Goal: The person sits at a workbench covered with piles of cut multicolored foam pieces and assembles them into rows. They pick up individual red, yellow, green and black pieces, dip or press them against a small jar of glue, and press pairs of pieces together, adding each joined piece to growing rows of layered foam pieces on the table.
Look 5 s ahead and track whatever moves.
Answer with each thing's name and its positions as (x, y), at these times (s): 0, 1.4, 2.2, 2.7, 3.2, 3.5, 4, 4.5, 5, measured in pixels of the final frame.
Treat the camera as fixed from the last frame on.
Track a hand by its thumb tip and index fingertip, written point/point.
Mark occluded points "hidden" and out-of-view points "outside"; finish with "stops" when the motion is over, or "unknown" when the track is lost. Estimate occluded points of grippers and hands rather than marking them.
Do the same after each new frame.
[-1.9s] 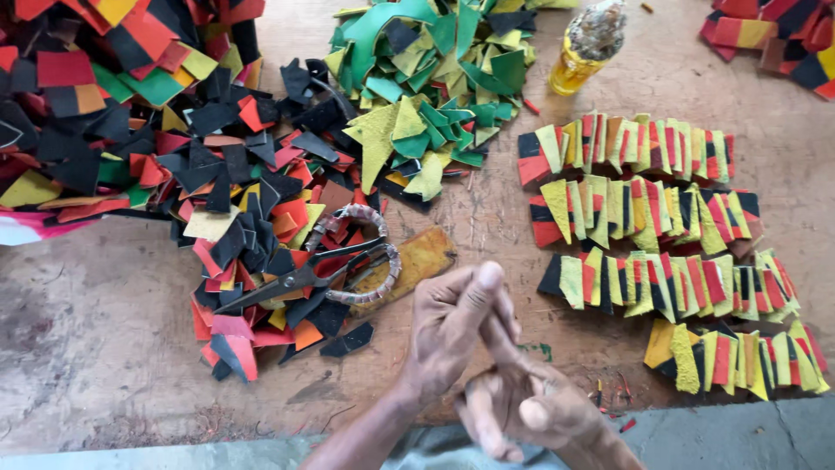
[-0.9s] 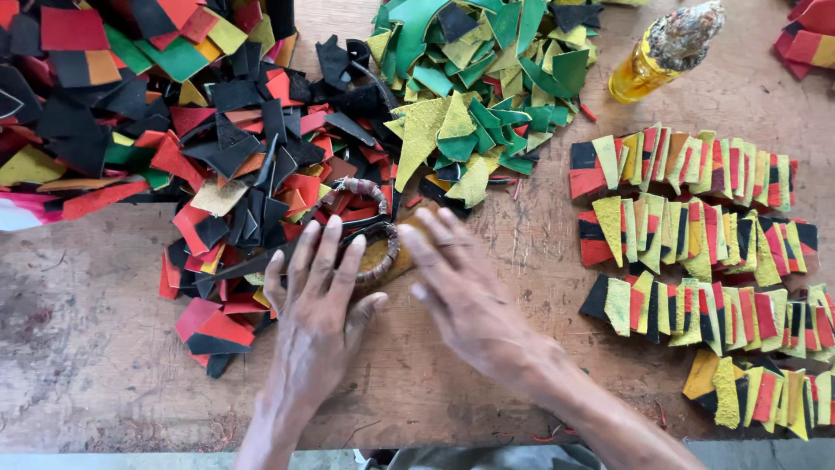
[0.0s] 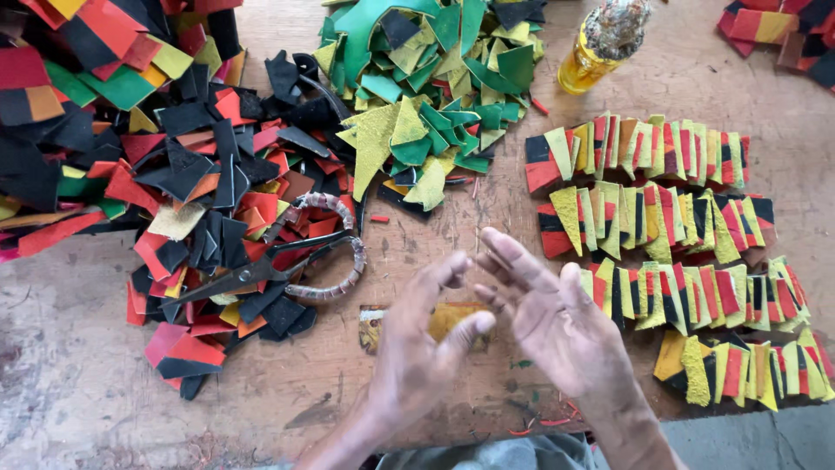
left hand: (485, 323)/(457, 258) (460, 242)/(472, 251) (426, 286)/(440, 282) (440, 279)/(438, 281) (427, 204)/(429, 188) (499, 160)/(498, 149) (544, 173)/(547, 141) (534, 164)/(528, 147) (527, 168)/(517, 152)
right hand: (574, 267)/(493, 242) (490, 301)/(448, 250) (455, 337)/(433, 287) (500, 336)/(455, 290) (541, 322)/(540, 337) (592, 318)/(578, 350) (601, 299)/(593, 317) (652, 272)/(629, 284) (620, 270)/(605, 283)

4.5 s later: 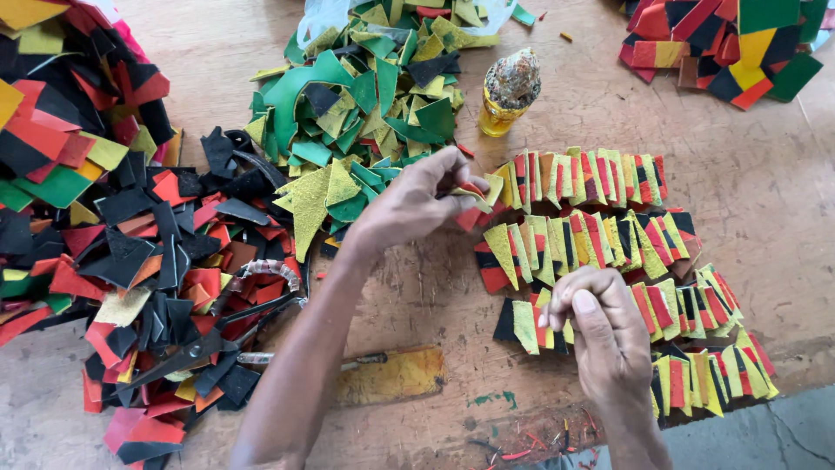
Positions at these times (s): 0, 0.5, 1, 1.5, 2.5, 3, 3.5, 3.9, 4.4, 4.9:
red and black foam patch: (466, 195) (464, 199) (470, 186) (455, 213) (466, 208) (466, 263) (441, 294) (434, 313) (396, 297) (407, 304)
tapered green foam piece with yellow back: (488, 192) (487, 191) (491, 183) (499, 179) (501, 182) (495, 243) (471, 287) (478, 307) (487, 301) (467, 287)
left hand: (474, 198)/(465, 183) (464, 206)/(453, 191) (472, 208)/(464, 190) (463, 221)/(443, 211) (491, 217)/(484, 199) (469, 280)/(459, 259) (458, 328)/(450, 290) (439, 314)/(419, 292) (417, 303)/(408, 266) (430, 301)/(428, 284)
right hand: (587, 294)/(570, 307) (557, 296)/(547, 308) (497, 165)/(519, 147) (511, 169)/(529, 151) (516, 175)/(527, 184) (524, 256)/(501, 242) (470, 309)/(468, 261) (487, 305)/(491, 287) (509, 299)/(509, 280) (482, 299)/(474, 277)

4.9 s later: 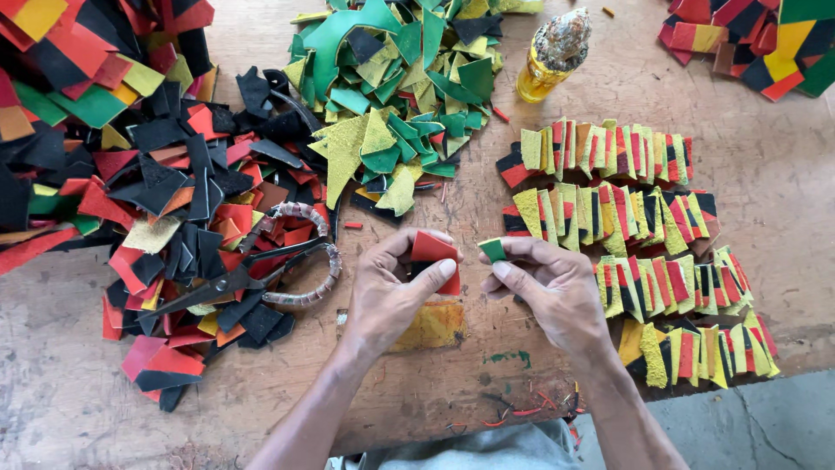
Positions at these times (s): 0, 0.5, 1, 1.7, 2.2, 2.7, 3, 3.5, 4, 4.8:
red and black foam patch: (434, 261) (435, 263) (434, 263) (444, 277) (440, 277) (441, 279) (441, 273) (442, 273) (438, 259) (435, 252)
tapered green foam piece with yellow back: (493, 251) (473, 270) (468, 274) (480, 286) (477, 286) (476, 289) (476, 279) (479, 281) (473, 266) (470, 257)
left hand: (452, 264)/(451, 249) (452, 261)/(444, 241) (451, 264)/(443, 245) (462, 277)/(463, 253) (458, 279)/(457, 243) (459, 280)/(457, 242) (458, 270)/(453, 236) (467, 292)/(448, 230) (464, 284)/(444, 229) (459, 277)/(443, 236)
right hand: (501, 269)/(494, 247) (480, 268)/(477, 252) (477, 275)/(476, 257) (482, 267)/(477, 261) (478, 271)/(474, 263) (477, 273)/(474, 265) (483, 266)/(474, 257) (494, 289)/(487, 274) (489, 276)/(487, 263) (482, 278)/(482, 263)

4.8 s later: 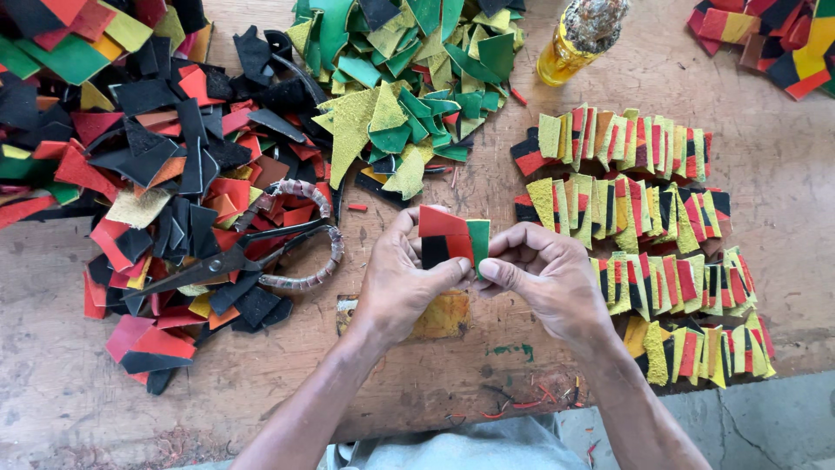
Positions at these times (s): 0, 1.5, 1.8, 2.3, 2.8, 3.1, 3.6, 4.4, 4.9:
red and black foam patch: (444, 239) (439, 261) (429, 263) (423, 269) stops
tapered green foam piece with yellow back: (479, 245) (478, 262) (460, 267) (451, 267) (440, 267) stops
red, black and yellow foam patch: (528, 153) (528, 153) (528, 153) (528, 153) (534, 153) (537, 155) (500, 96) (480, 230) (434, 237)
short green foam piece with yellow back: (549, 136) (549, 136) (549, 136) (549, 136) (549, 136) (553, 143) (524, 91) (503, 227) (513, 240)
left hand: (464, 264)/(449, 222) (473, 260)/(467, 263) (456, 262)/(442, 242) (482, 217)/(480, 180) (524, 145)/(559, 107) (522, 176)/(540, 133) (499, 107)/(516, 91) (478, 243)/(487, 210) (443, 234)/(444, 224)
right hand: (487, 266)/(488, 251) (463, 286)/(467, 280) (468, 296)/(463, 269) (585, 196)/(597, 160) (558, 163)/(563, 119) (559, 163)/(563, 121) (556, 164)/(563, 118) (513, 234)/(488, 220) (525, 238)/(512, 222)

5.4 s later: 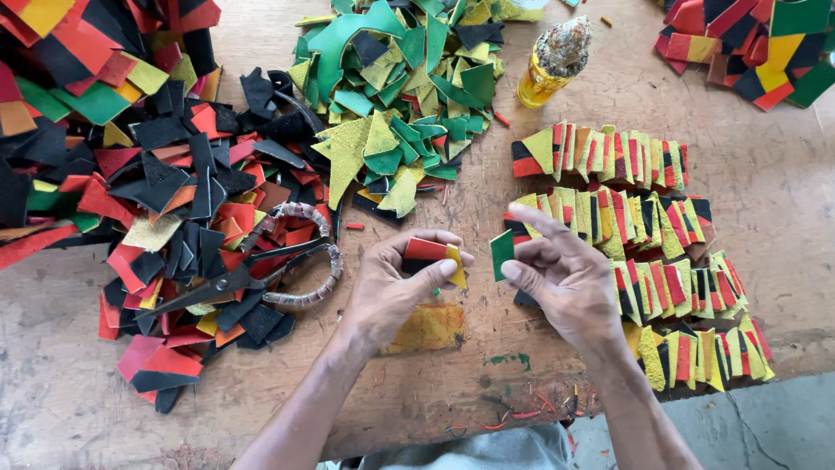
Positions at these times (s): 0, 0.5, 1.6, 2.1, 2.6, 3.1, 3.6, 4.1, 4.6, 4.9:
short green foam piece with yellow back: (502, 253) (480, 268) (476, 263) (481, 258) (478, 257) (476, 259) (477, 256) (481, 251) (477, 253) (472, 256)
left hand: (454, 264)/(457, 241) (457, 269)/(458, 245) (443, 251)/(455, 244) (453, 271)/(456, 244) (453, 262)/(456, 239) (449, 265)/(454, 242) (456, 274)/(452, 236) (462, 281)/(432, 212) stops
right hand: (508, 268)/(515, 215) (488, 276)/(483, 259) (484, 270)/(479, 254) (487, 265)/(481, 249) (486, 263)/(480, 249) (483, 264)/(477, 250) (482, 263)/(477, 249) (487, 265)/(482, 244) (482, 269)/(482, 247) (474, 271)/(474, 251)

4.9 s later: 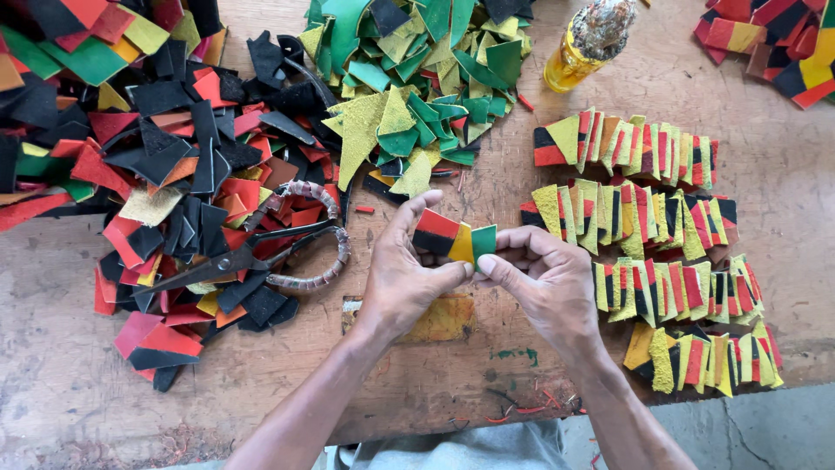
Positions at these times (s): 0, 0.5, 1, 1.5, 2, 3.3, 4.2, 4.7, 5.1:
red, black and yellow foam patch: (442, 236) (446, 236) (449, 239) (452, 242) (451, 246) (450, 252) (447, 256) (450, 259) (432, 253)
short green foam piece with yellow back: (484, 244) (491, 244) (492, 252) (495, 255) (492, 260) (492, 263) (488, 266) (489, 258) (472, 255)
left hand: (470, 267)/(440, 195) (480, 262)/(460, 209) (477, 261)/(463, 210) (473, 258)/(469, 216) (471, 259)/(464, 216) (468, 253)/(474, 243) (471, 258)/(474, 246) (478, 261)/(481, 244) (437, 250)/(434, 225)
right hand: (485, 261)/(486, 240) (498, 253)/(495, 235) (498, 255)/(496, 224) (497, 254)/(497, 232) (493, 260)/(492, 238) (493, 253)/(491, 237) (488, 256)/(485, 243) (489, 246)/(499, 222) (473, 251)/(472, 229)

